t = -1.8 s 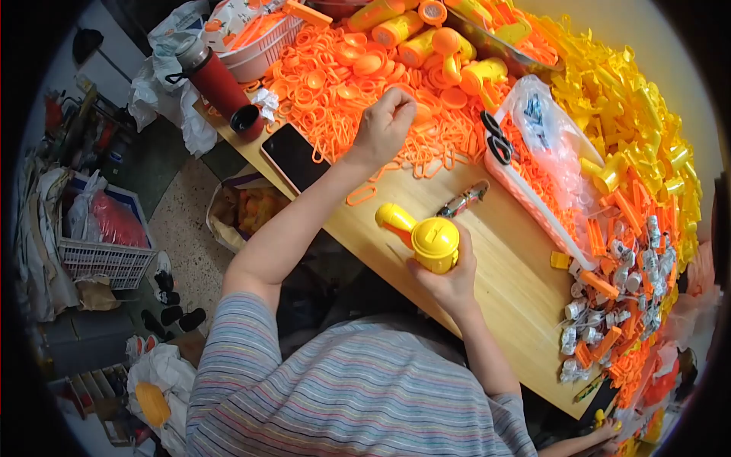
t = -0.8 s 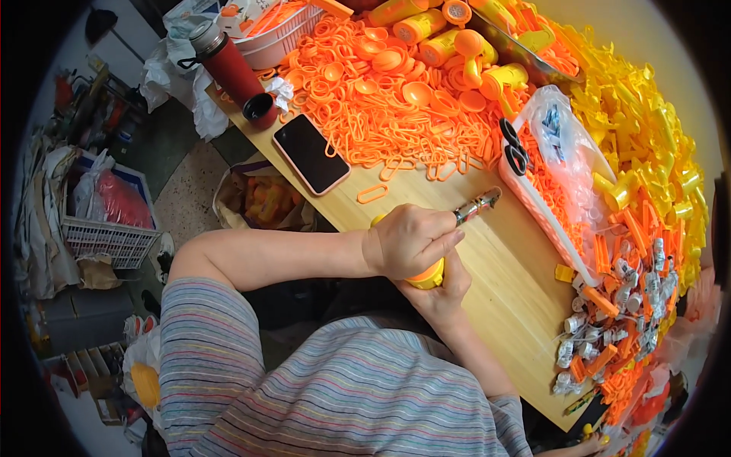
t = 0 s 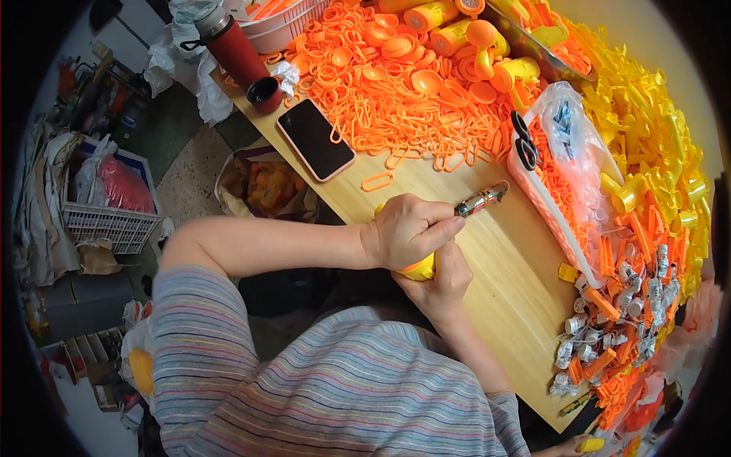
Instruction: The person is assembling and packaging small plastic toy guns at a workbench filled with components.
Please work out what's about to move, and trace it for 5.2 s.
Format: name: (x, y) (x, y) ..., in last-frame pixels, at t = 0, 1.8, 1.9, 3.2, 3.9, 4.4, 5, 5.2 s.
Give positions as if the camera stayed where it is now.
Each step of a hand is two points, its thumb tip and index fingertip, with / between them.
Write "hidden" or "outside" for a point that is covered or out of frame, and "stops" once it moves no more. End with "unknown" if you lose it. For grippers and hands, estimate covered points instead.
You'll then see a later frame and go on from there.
yellow and orange toy gun: (418, 266) (445, 271) (444, 271) (471, 260) (439, 278) (435, 278) (451, 262) (461, 262)
orange dome cap: hidden (467, 240) (466, 240) (498, 231) hidden hidden (455, 216) hidden
orange plastic loop: hidden hidden hidden (451, 127) (469, 264) (458, 263) (475, 265) (485, 267)
left hand: (458, 226)/(442, 236) (443, 170)/(425, 203) (442, 169)/(427, 207) (455, 128)/(456, 120) (467, 266)/(468, 262) (455, 254)/(461, 253) (435, 112)/(431, 105) (419, 95)/(411, 87)
right hand: (396, 261)/(426, 240) (460, 248)/(457, 235) (456, 252)/(456, 238) (497, 262)/(477, 245) (494, 248)/(431, 244) (466, 253)/(432, 246) (478, 251)/(453, 237) (490, 254)/(459, 240)

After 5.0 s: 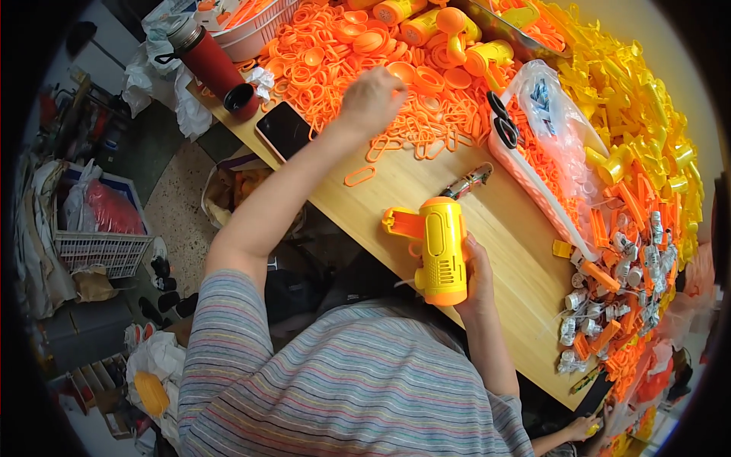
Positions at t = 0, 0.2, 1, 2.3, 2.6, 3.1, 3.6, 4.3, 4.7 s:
yellow and orange toy gun: (441, 249) (451, 248) (504, 236) (506, 230) (509, 179) outside outside outside outside
orange dome cap: (440, 202) hidden hidden (542, 212) (551, 171) hidden hidden hidden hidden
orange nozzle ring: hidden hidden (418, 181) (459, 258) (462, 187) outside outside (501, 6) (501, 6)
yellow toy gun half shell: hidden hidden hidden hidden (615, 163) (615, 163) (615, 163) (620, 180) (552, 253)
left hand: (410, 102)/(405, 96) (393, 88)/(384, 81) (416, 169)/(423, 162) (476, 278)/(469, 219) (485, 212)/(480, 151) (484, 3)/outside (509, 6)/outside (620, 168)/(642, 146) (553, 203)/(545, 207)
right hand: (466, 235)/(440, 224) (480, 237)/(447, 227) (536, 240)/(506, 211) (504, 234)/(522, 210) (522, 213)/(528, 193) (532, 236)/(546, 228) (586, 174)/(593, 164) (624, 168)/(628, 161) (602, 250)/(611, 228)

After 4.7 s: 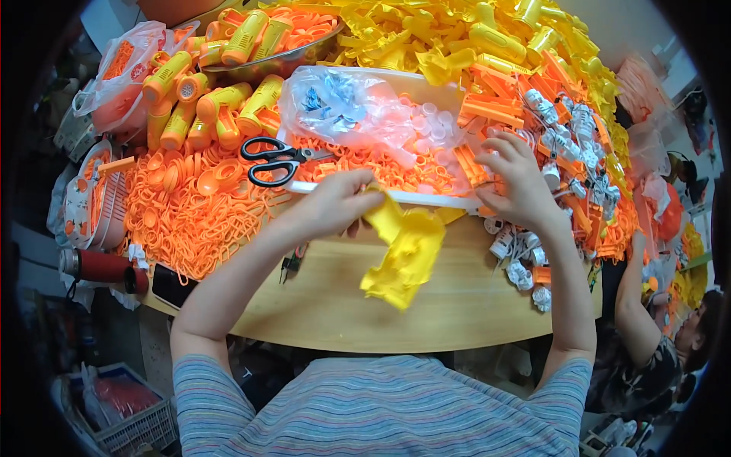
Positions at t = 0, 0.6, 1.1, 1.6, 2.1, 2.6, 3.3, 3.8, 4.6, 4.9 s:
yellow toy gun half shell: (404, 249) (345, 318) stops
white motor unit with tube: hidden (479, 159) (434, 225) (392, 281) (394, 292) (397, 303) (399, 303) (399, 289) (420, 278) (389, 244)
orange battery compartment: hidden (533, 95) (402, 264) (361, 291) (339, 324) (340, 319) (309, 356) (323, 352) (346, 344) (327, 335)
left hand: (383, 195)/(380, 203) (399, 207)/(394, 173) (406, 235)/(433, 212) (394, 290)/(391, 245) (344, 320)/(346, 309) (359, 322)/(357, 326) (367, 322)/(367, 304) (361, 284)/(364, 275) (397, 289)/(401, 288) (366, 258)/(372, 255)
right hand: (486, 186)/(481, 156) (545, 122)/(531, 106) (444, 241)/(457, 204) (383, 294)/(399, 263) (402, 279)/(394, 263) (389, 295)/(393, 278) (379, 307)/(391, 285) (391, 268)/(380, 248) (415, 257)/(411, 247) (381, 228)/(366, 215)

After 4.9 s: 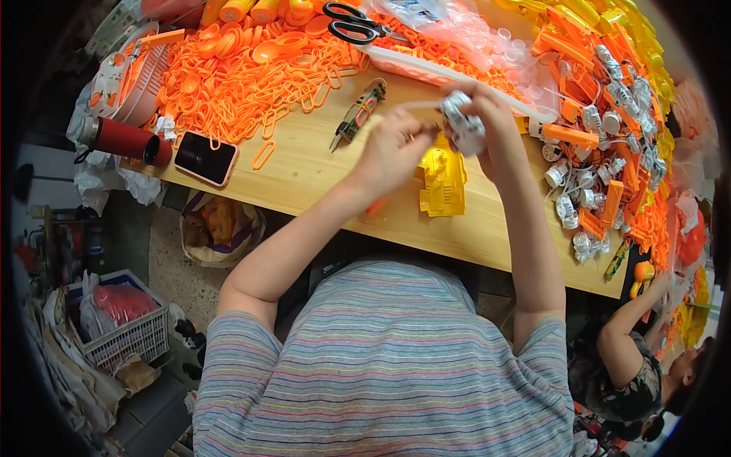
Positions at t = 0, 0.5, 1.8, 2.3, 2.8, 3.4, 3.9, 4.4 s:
yellow toy gun half shell: (442, 183) (442, 183) (442, 183) (451, 171) (467, 151) (446, 185) (450, 178) (451, 175)
white motor unit with tube: (463, 123) (460, 152) (468, 170) (428, 126) (427, 106) (457, 134) (444, 138) (439, 153)
orange battery compartment: (376, 207) hidden (344, 188) (338, 192) (381, 205) (355, 197) (333, 190) hidden
left hand: (433, 136)/(439, 136) (430, 164)/(428, 159) (439, 172)/(458, 140) (438, 148)/(430, 121) (442, 127)/(428, 107) (458, 150)/(451, 123) (448, 155)/(439, 121) (434, 172)/(439, 138)
right hand: (460, 103)/(443, 91) (462, 140)/(451, 122) (453, 166)/(479, 143) (440, 205)/(491, 164) (443, 174)/(504, 152) (426, 180)/(472, 138) stops

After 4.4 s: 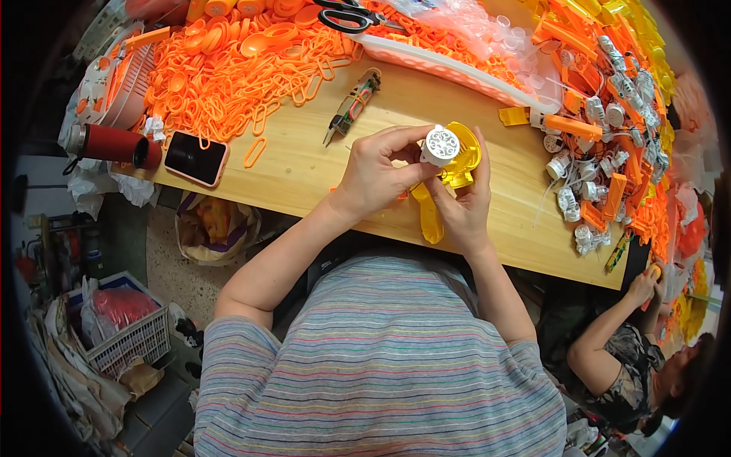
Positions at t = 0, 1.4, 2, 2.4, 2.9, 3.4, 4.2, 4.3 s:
yellow toy gun half shell: (452, 171) (445, 186) (453, 185) (407, 136) (431, 154) (409, 149) (432, 150) (432, 150)
white motor unit with tube: (439, 146) (469, 162) (465, 169) (443, 156) (444, 158) (445, 159) stops
left hand: (434, 167)/(438, 131) (445, 173)/(460, 140) (447, 169)/(455, 146) (427, 178)/(432, 170) (428, 158)/(425, 154) (429, 201)/(426, 202) (427, 165)/(426, 159) (429, 161)/(427, 156)
right hand: (431, 174)/(475, 129) (446, 161)/(473, 150) (460, 175)/(478, 153) (445, 165)/(451, 160) (442, 171)/(453, 162) (444, 174)/(456, 165) stops

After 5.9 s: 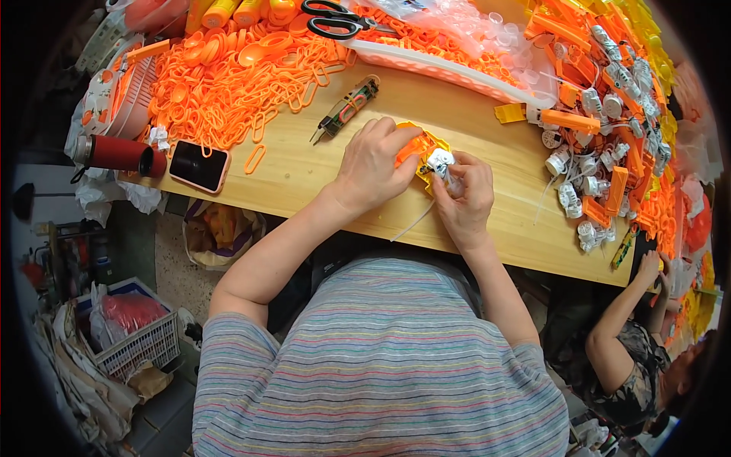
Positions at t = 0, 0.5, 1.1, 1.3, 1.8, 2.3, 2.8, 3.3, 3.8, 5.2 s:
yellow toy gun half shell: (424, 151) (425, 151) (421, 149) (416, 154) (396, 153) (396, 151) (398, 148) (404, 144) (402, 134) (421, 153)
white motor unit with tube: (442, 163) (441, 164) (439, 152) (435, 154) (431, 153) (431, 151) (432, 149) (436, 146) (435, 143) (451, 135)
orange battery compartment: (412, 149) (410, 150) (417, 147) (399, 175) (395, 156) (397, 159) (396, 165) (398, 166) (409, 149) (418, 174)
small orange trigger piece: hidden hidden hidden hidden hidden hidden (441, 33) (445, 79) (415, 159) hidden
dark two-pronged battery tester: (348, 107) (348, 107) (348, 107) (348, 107) (348, 107) (348, 107) (348, 107) (348, 107) (348, 107) (338, 92)
left hand: (414, 158)/(416, 132) (408, 158)/(411, 131) (399, 155)/(404, 137) (395, 151)/(399, 136) (432, 56)/(426, 49) (448, 51)/(440, 51) (447, 38)/(442, 33) (445, 80)/(441, 74) (410, 177)/(413, 173) (357, 79)/(347, 84)
right hand: (438, 175)/(454, 167) (436, 176)/(453, 168) (438, 165)/(453, 154) (437, 168)/(450, 155) (432, 169)/(446, 153) (432, 166)/(446, 152) (432, 164)/(446, 150) (437, 158)/(451, 147) (436, 157)/(450, 145) (436, 181)/(446, 172)

